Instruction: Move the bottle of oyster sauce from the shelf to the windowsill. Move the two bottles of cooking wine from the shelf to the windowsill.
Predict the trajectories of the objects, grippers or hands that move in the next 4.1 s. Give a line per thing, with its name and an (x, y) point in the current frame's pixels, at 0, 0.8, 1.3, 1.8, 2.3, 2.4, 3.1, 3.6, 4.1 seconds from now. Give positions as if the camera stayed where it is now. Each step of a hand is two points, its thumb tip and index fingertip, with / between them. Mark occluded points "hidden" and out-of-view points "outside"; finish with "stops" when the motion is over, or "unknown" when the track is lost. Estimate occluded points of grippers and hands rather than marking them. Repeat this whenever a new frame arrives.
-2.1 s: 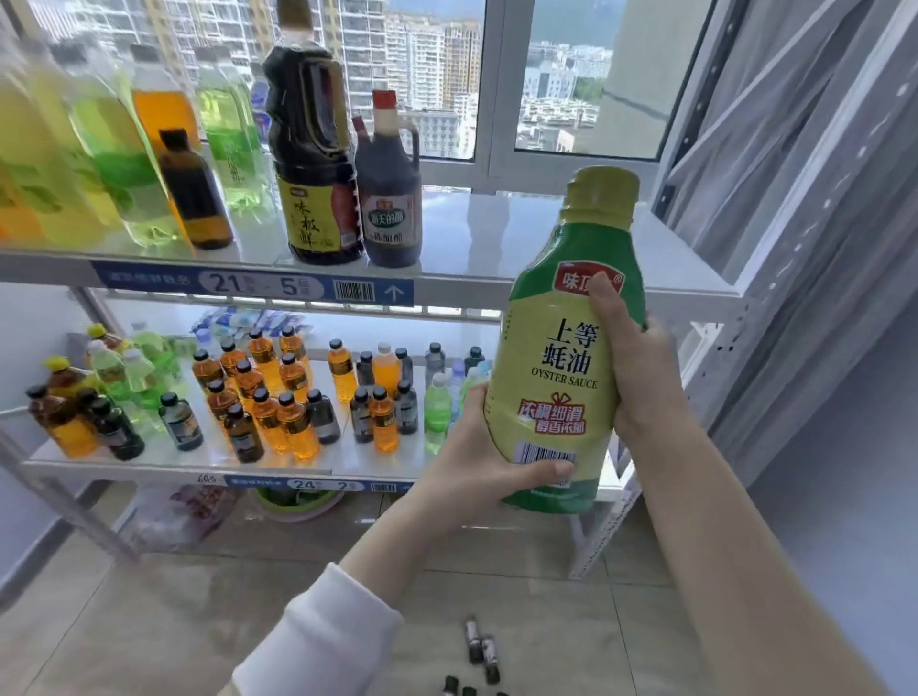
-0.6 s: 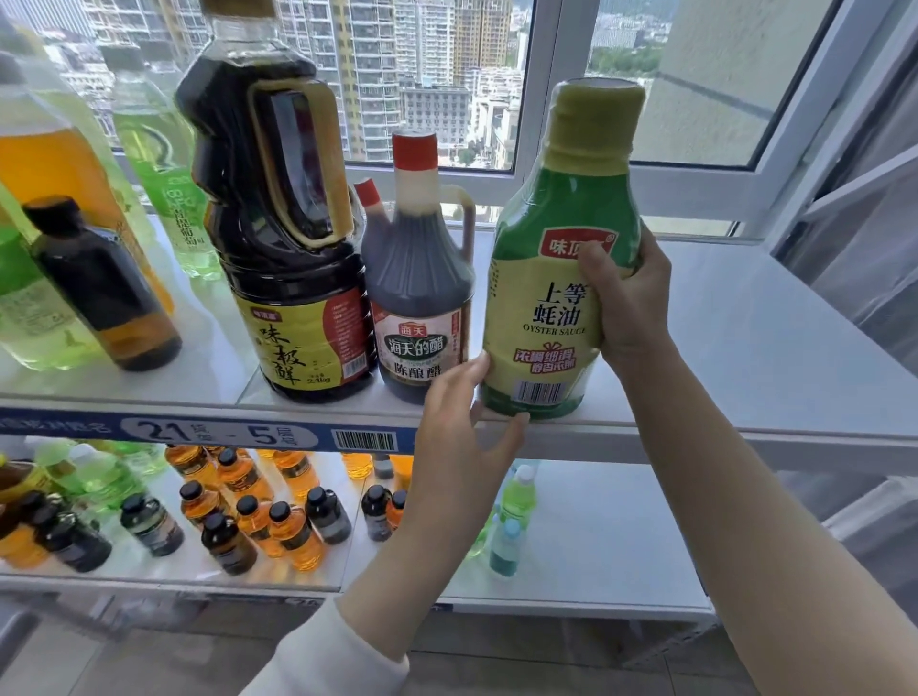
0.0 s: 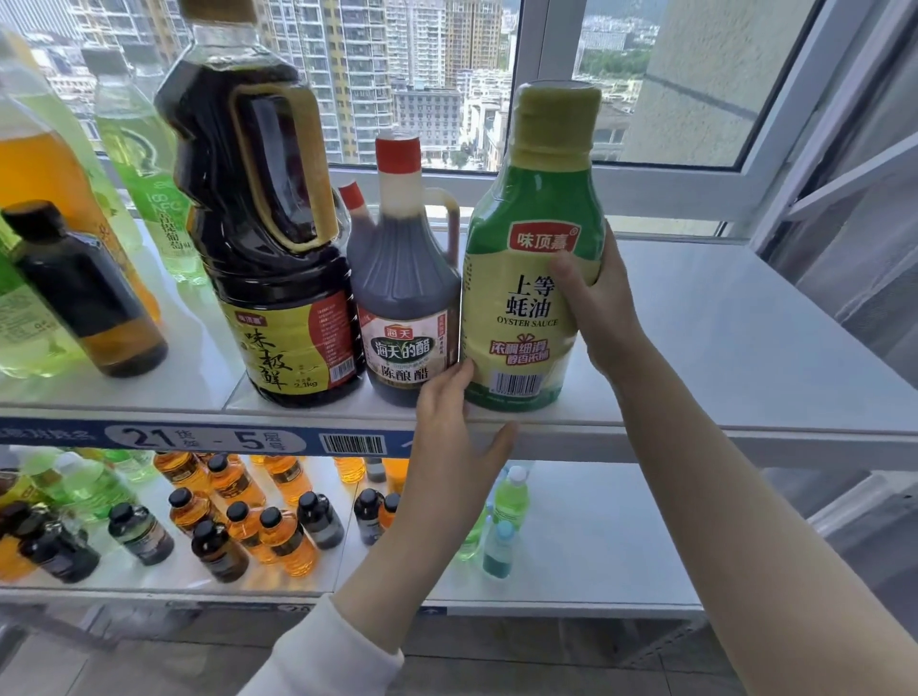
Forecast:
green oyster sauce bottle: (531, 261) (505, 282) (505, 282) hidden hidden hidden hidden hidden hidden
left hand: (510, 421)/(475, 354) (523, 447)/(484, 374) outside outside unknown
right hand: (528, 250)/(548, 216) (558, 392)/(595, 340) outside outside unknown

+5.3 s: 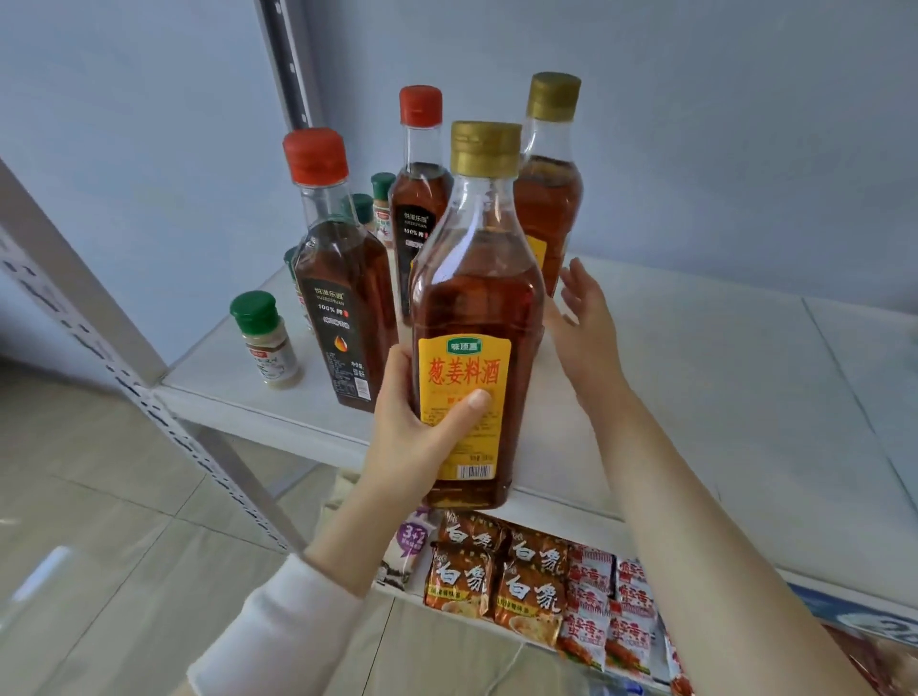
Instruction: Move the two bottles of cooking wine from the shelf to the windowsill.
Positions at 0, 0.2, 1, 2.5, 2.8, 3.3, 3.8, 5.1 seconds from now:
gold-capped cooking wine bottle: (475, 333) (467, 352) (434, 442) outside outside outside outside outside
gold-capped cooking wine bottle: (544, 204) (539, 223) (605, 346) outside outside outside outside outside
left hand: (486, 396)/(451, 355) (479, 405)/(448, 366) (418, 502)/(420, 436) outside outside outside outside outside
right hand: (529, 289)/(569, 261) (508, 274)/(540, 249) (596, 342)/(607, 334) outside outside outside outside outside

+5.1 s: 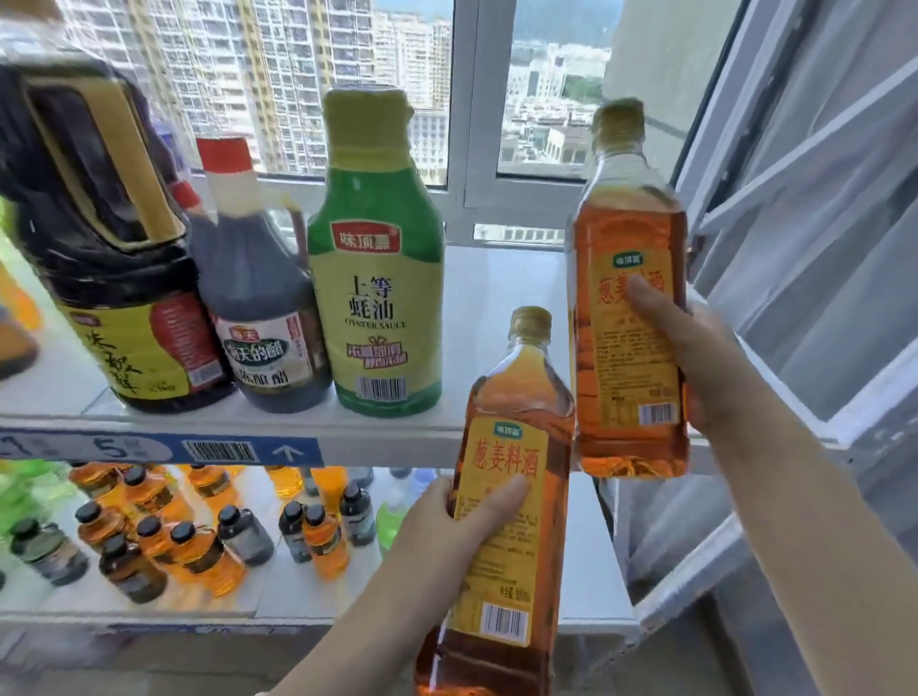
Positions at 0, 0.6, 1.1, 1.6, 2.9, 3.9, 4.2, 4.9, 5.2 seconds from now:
gold-capped cooking wine bottle: (506, 517) (502, 439) (501, 441) (500, 434) (565, 349) (510, 265) (511, 261) (500, 265) (500, 265)
gold-capped cooking wine bottle: (628, 301) (539, 206) (505, 203) (497, 201) (485, 162) stops
left hand: (524, 488)/(517, 484) (519, 391)/(526, 412) (509, 386)/(518, 406) (510, 390)/(518, 412) (601, 345)/(553, 343) (493, 389)/(463, 347) (493, 391)/(465, 349) (473, 383)/(458, 343) (476, 371)/(472, 337)
right hand: (624, 284)/(606, 287) (530, 206)/(529, 209) (493, 218)/(500, 214) (485, 231)/(493, 219) (590, 277)/(574, 257) (512, 242)/(532, 169) (526, 278)/(557, 196) (570, 292)/(558, 280) (524, 257)/(532, 242)

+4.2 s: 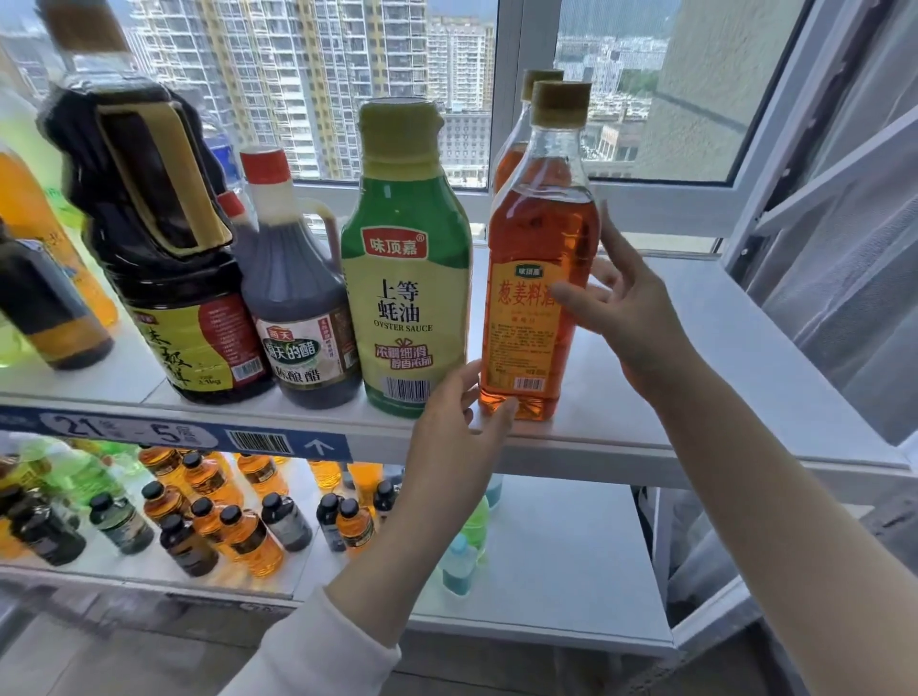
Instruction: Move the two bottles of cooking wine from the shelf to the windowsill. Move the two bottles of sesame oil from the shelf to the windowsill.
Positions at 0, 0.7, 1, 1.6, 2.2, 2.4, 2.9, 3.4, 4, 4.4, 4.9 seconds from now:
left hand: (514, 396)/(489, 353) (493, 387)/(480, 347) (496, 376)/(492, 342) (510, 374)/(501, 342) (492, 397)/(487, 364) (488, 441)/(485, 407) outside outside unknown
right hand: (549, 283)/(587, 199) (600, 297)/(590, 284) (556, 260)/(566, 245) (537, 264)/(545, 241) (589, 271)/(587, 266) (649, 352)/(642, 335) outside unknown

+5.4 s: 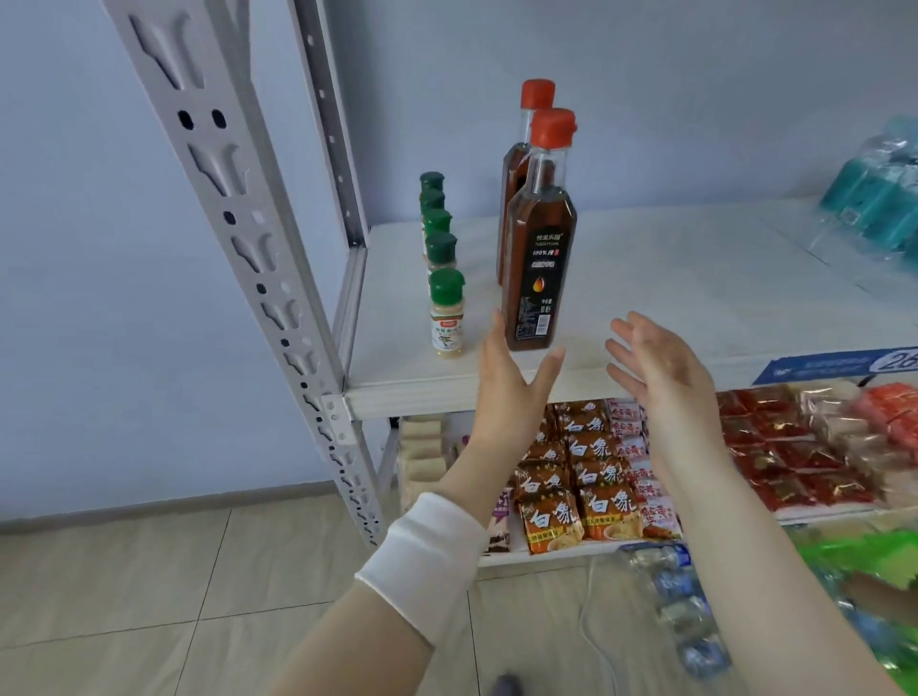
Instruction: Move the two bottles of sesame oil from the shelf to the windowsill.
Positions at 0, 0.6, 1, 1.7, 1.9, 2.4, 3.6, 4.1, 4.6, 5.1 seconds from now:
red-capped sesame oil bottle: (539, 244) (533, 246) (526, 248) (573, 243) (542, 304) outside outside outside hidden hidden
red-capped sesame oil bottle: (518, 175) (518, 175) (527, 178) (618, 196) (641, 239) (235, 651) outside outside outside hidden
left hand: (562, 344)/(500, 302) (546, 270)/(506, 258) (539, 271)/(515, 256) (607, 261)/(569, 261) (577, 327)/(528, 324) outside outside unknown
right hand: (634, 324)/(627, 306) (583, 218)/(583, 206) (514, 232)/(520, 212) (611, 226)/(601, 217) (647, 273)/(619, 265) (258, 643)/(227, 633) outside outside outside unknown

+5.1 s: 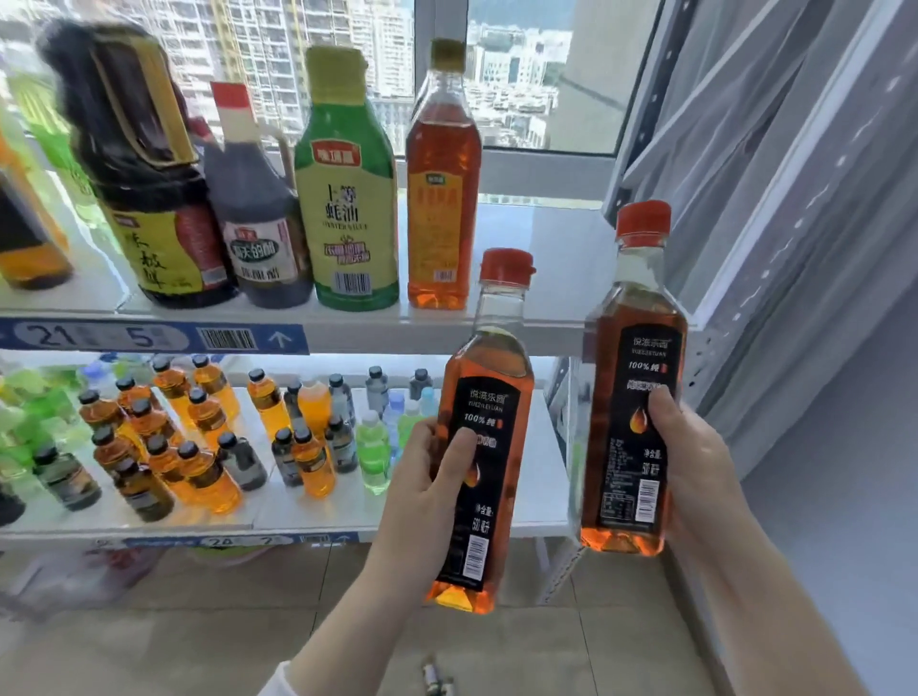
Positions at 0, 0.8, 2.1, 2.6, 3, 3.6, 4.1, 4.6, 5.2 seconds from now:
red-capped sesame oil bottle: (479, 438) (538, 247) (533, 255) (568, 228) (550, 181) (522, 184) (519, 189) (511, 212) hidden
red-capped sesame oil bottle: (633, 390) (542, 146) (518, 143) (518, 143) (518, 143) (518, 143) (518, 143) hidden hidden
left hand: (471, 438)/(478, 430) (530, 237)/(523, 260) (527, 246)/(520, 263) (557, 227)/(547, 254) (519, 257)/(506, 248) (480, 283)/(477, 277) (475, 284)/(472, 276) (452, 340)/(449, 329) outside
right hand: (648, 411)/(609, 402) (532, 188)/(530, 187) (551, 155)/(525, 175) (568, 206)/(561, 187) (540, 180)/(557, 138) (514, 194)/(529, 145) (512, 214)/(534, 157) (531, 341)/(567, 304) outside

